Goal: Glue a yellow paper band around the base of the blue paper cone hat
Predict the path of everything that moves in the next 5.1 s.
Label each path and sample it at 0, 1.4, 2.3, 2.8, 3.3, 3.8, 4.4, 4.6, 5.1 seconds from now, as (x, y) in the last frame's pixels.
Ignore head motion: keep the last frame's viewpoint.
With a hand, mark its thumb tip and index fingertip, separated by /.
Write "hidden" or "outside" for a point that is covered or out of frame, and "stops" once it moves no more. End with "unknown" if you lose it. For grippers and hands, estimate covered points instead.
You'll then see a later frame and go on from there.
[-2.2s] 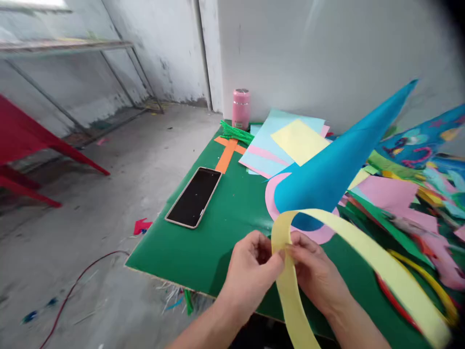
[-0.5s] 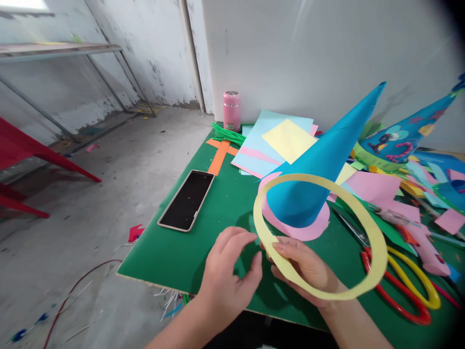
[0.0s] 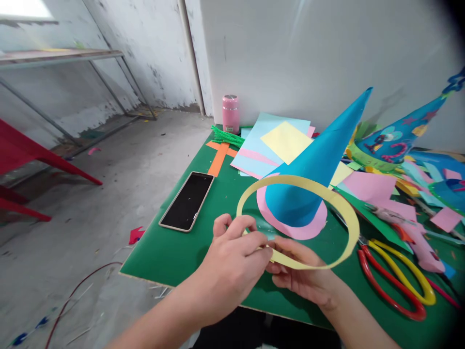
yellow paper band: (289, 262) (245, 221) (247, 228) (244, 235) (246, 238) (243, 237) (249, 231) (253, 217) (272, 233)
left hand: (267, 251)/(275, 259) (264, 232)/(262, 222) (268, 238)/(265, 226) (265, 240)/(259, 236) (269, 244)/(260, 236) (274, 247)/(263, 237) (271, 231)/(270, 226) (259, 236)/(261, 240) (268, 236)/(277, 220)
right hand: (274, 239)/(268, 250) (271, 231)/(266, 235) (275, 239)/(272, 245) (271, 248)/(267, 248) (272, 245)/(267, 248) (271, 249)/(269, 249) (274, 238)/(270, 245) (281, 228)/(275, 236) (281, 223)/(276, 231)

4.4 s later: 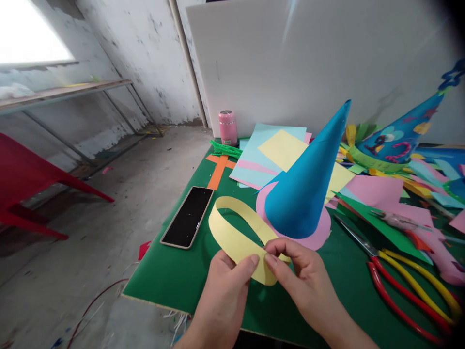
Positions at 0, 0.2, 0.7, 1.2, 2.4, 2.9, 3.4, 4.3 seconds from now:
yellow paper band: (243, 249) (247, 234) (265, 251) (264, 256) (264, 258) (254, 255) (255, 221) (254, 220)
left hand: (264, 249)/(265, 243) (254, 254)/(256, 258) (260, 255)/(269, 237) (259, 262)/(270, 244) (262, 265)/(270, 249) (262, 275)/(262, 238) (250, 231)/(247, 250) (257, 237)/(259, 241)
right hand: (268, 256)/(266, 263) (275, 244)/(271, 252) (275, 240)/(271, 248) (275, 246)/(271, 253) (270, 245)/(268, 253) (269, 244)/(266, 251) (285, 224)/(288, 202) (262, 231)/(261, 240)

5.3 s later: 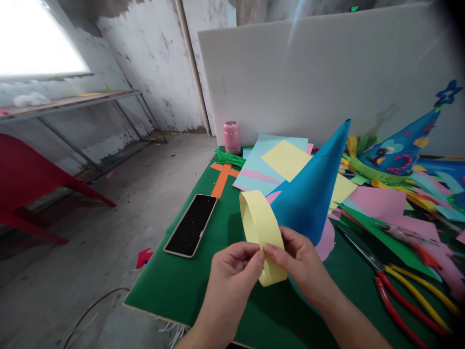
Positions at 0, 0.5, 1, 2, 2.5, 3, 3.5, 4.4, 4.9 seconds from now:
left hand: (268, 250)/(271, 253) (263, 240)/(261, 254) (254, 239)/(257, 254) (261, 252)/(263, 263) (261, 251)/(263, 263) (259, 250)/(259, 262) (256, 246)/(254, 257) (260, 247)/(254, 261) (257, 248)/(253, 262)
right hand: (265, 245)/(262, 245) (262, 252)/(257, 253) (266, 246)/(262, 258) (266, 243)/(263, 259) (266, 245)/(265, 261) (265, 243)/(261, 256) (270, 241)/(273, 254) (268, 240)/(272, 255) (266, 240)/(267, 257)

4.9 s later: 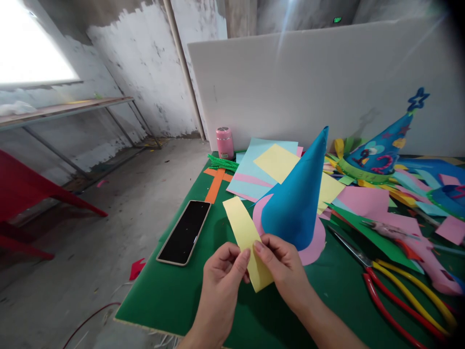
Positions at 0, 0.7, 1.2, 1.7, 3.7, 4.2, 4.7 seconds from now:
scissors with red and yellow handles: (382, 277) (382, 277) (385, 278) (354, 300) hidden hidden (293, 280)
left hand: (249, 252)/(245, 267) (253, 245)/(254, 242) (254, 245)/(252, 235) (253, 240)/(252, 244) (254, 233)/(250, 245) (251, 232)/(247, 241) (243, 238)/(243, 240)
right hand: (257, 244)/(259, 261) (381, 276)/(379, 262) (391, 277)/(392, 277) (372, 344)/(343, 303) unknown

